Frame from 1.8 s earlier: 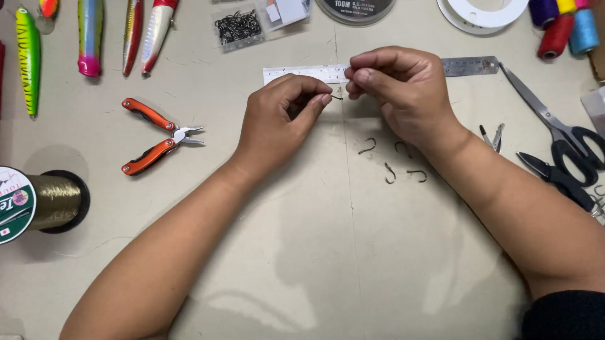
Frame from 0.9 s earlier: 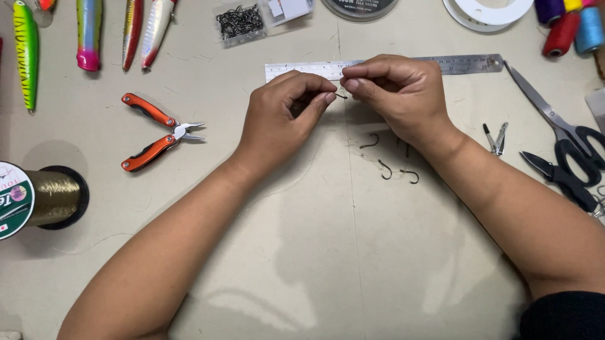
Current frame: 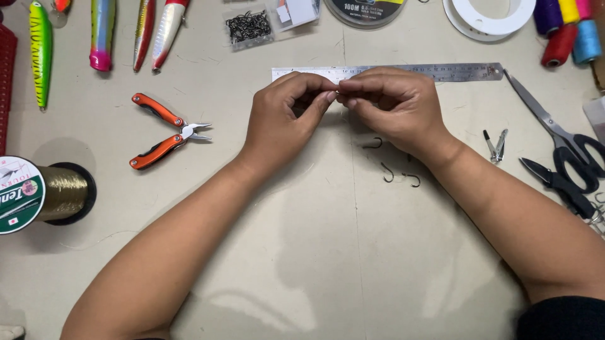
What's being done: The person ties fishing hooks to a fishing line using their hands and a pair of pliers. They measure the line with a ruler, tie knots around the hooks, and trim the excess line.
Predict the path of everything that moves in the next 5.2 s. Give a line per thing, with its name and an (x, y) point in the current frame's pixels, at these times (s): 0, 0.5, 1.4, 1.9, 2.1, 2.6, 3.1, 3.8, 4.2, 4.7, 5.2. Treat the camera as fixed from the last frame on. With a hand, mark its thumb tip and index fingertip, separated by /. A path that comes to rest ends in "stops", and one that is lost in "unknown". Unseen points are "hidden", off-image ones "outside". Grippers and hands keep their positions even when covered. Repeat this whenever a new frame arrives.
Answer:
small dark fishing hook: (339, 93) (340, 93) (341, 99) (341, 110) (337, 111) (339, 110) (339, 110) (344, 107) (337, 103) (334, 98) (340, 99)
thin clear fishing line: (341, 86) (341, 86) (340, 96) (340, 111) (337, 114) (338, 113) (338, 112) (340, 107) (340, 105) (346, 96) (341, 99)
left hand: (332, 95)/(334, 90) (330, 93)/(332, 89) (337, 104)/(338, 96) (331, 109)/(334, 109) (329, 105)/(329, 107) (332, 104)/(333, 108) (332, 104)/(334, 99) (334, 105)/(335, 109) (327, 103)/(329, 105) (323, 102)/(327, 103) (329, 99)/(333, 96)
right hand: (349, 101)/(342, 88) (346, 96)/(349, 72) (355, 99)/(361, 66) (339, 107)/(351, 75) (338, 110)/(349, 77) (337, 108)/(349, 77) (338, 108)/(350, 78) (344, 104)/(356, 73) (344, 101)/(355, 67) (366, 92)/(371, 57) (341, 103)/(339, 96)

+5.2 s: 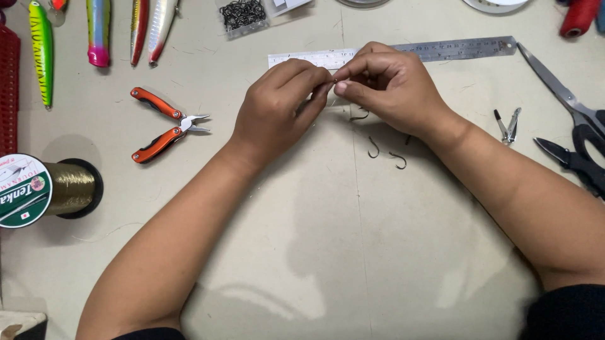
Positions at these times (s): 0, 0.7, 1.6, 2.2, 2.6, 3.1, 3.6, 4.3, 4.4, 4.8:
small dark fishing hook: (334, 82) (341, 85) (342, 87) (331, 75) (327, 76) (332, 82) (333, 81) (322, 72) stops
thin clear fishing line: (336, 82) hidden hidden (336, 76) (335, 77) (340, 76) (336, 96) (331, 88) (330, 89) (331, 73)
left hand: (323, 83)/(326, 79) (329, 88)/(337, 79) (333, 90)/(335, 84) (318, 78)/(321, 77) (317, 79)/(319, 78) (321, 82)/(323, 84) (324, 85)/(328, 81) (314, 78)/(315, 81) (316, 78)/(316, 78) (314, 75)/(315, 73)
right hand: (337, 87)/(335, 79) (343, 83)/(349, 91) (343, 87)/(349, 90) (342, 82)/(337, 70) (340, 81)/(342, 74) (347, 67)/(346, 65) (335, 83)/(332, 78) (354, 62)/(348, 55) (342, 75)/(340, 66) (343, 72)/(333, 66)

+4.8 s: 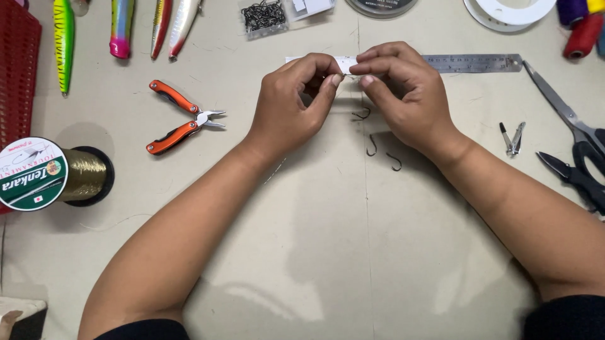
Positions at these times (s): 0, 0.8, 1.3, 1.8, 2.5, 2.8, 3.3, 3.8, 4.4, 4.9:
small dark fishing hook: (343, 76) (339, 71) (339, 72) (345, 75) (339, 70) (338, 68) (336, 66) (343, 71) (345, 73) (346, 80)
thin clear fishing line: (353, 77) (352, 74) (346, 77) (347, 80) (340, 81) (340, 75) (341, 85) (344, 75) (347, 79) (348, 81)
right hand: (364, 77)/(354, 71) (366, 75)/(370, 73) (354, 83)/(355, 74) (343, 88)/(343, 82) (353, 85)/(343, 82) (346, 78)/(343, 74) (376, 60)/(384, 52) (346, 79)/(344, 76) (349, 80)/(352, 79) (357, 75)/(356, 79)

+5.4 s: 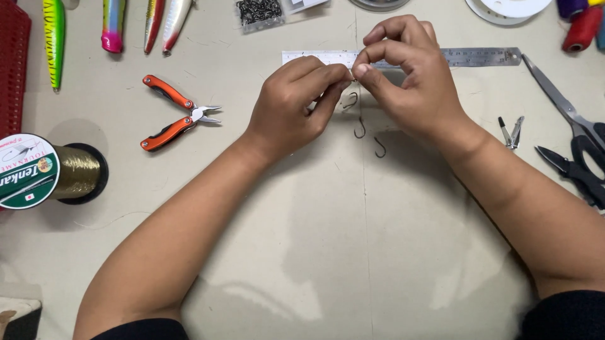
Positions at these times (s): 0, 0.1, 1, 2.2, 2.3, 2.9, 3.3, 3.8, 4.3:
small dark fishing hook: (353, 80) (353, 81) (342, 67) (336, 62) (335, 61) (342, 68) (347, 74) (355, 83) (345, 71)
thin clear fishing line: (354, 76) (354, 76) (351, 75) (337, 73) (336, 74) (340, 75) (349, 74) (356, 75) (345, 76)
left hand: (343, 78)/(345, 80) (340, 79)/(348, 78) (330, 70)/(338, 69) (327, 65)/(332, 66) (326, 65)/(331, 65) (331, 70)/(336, 69) (333, 74)/(337, 75) (339, 77)/(345, 84) (332, 73)/(340, 72)
right hand: (356, 67)/(356, 67) (355, 69)/(354, 70) (376, 58)/(364, 53) (355, 84)/(340, 83) (352, 83)/(339, 79) (343, 81)/(346, 79) (358, 70)/(360, 73) (361, 62)/(361, 65) (345, 85)/(345, 84)

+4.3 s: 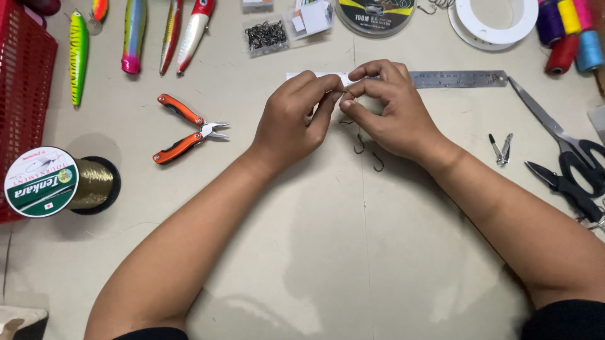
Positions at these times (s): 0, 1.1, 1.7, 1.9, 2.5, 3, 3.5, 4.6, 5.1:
small dark fishing hook: (343, 92) (340, 92) (346, 97) (350, 101) (351, 103) (343, 90) (336, 85) (347, 96) (346, 94)
thin clear fishing line: (343, 96) (340, 96) (350, 96) (354, 93) (351, 97) (347, 92) (337, 93) (349, 90) (353, 89)
right hand: (344, 104)/(344, 103) (341, 98)/(339, 97) (360, 92)/(359, 94) (362, 81)/(365, 86) (352, 94)/(351, 96) (351, 92)/(349, 86) (342, 102)/(335, 95) (358, 81)/(355, 88) (364, 80)/(365, 87)

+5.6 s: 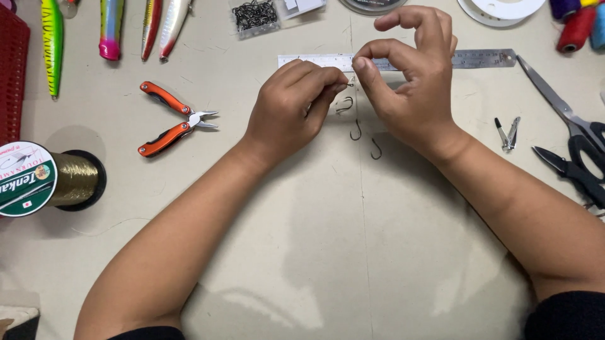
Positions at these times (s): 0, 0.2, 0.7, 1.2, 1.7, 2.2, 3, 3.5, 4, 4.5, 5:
small dark fishing hook: (349, 86) (350, 87) (346, 85) (332, 64) (338, 71) (342, 79) (349, 86) (338, 72) (329, 63) stops
thin clear fishing line: (352, 76) (352, 76) (347, 80) (330, 75) (336, 78) (346, 78) (348, 80) (340, 76) (333, 85) (328, 83) (321, 87)
left hand: (339, 82)/(341, 84) (342, 85)/(342, 86) (333, 81)/(344, 80) (322, 67)/(327, 69) (329, 75)/(332, 74) (333, 79)/(335, 79) (339, 82)/(346, 79) (328, 75)/(332, 73) (321, 66)/(323, 70) (315, 65)/(319, 67) (321, 68)/(326, 70)
right hand: (359, 57)/(360, 66) (355, 60)/(357, 68) (342, 80)/(343, 82) (335, 83)/(329, 77) (334, 83)/(334, 82) (352, 69)/(352, 76) (348, 75)/(348, 76) (346, 79)/(346, 79) (349, 83)/(349, 67) (334, 88)/(342, 75) (324, 88)/(328, 105)

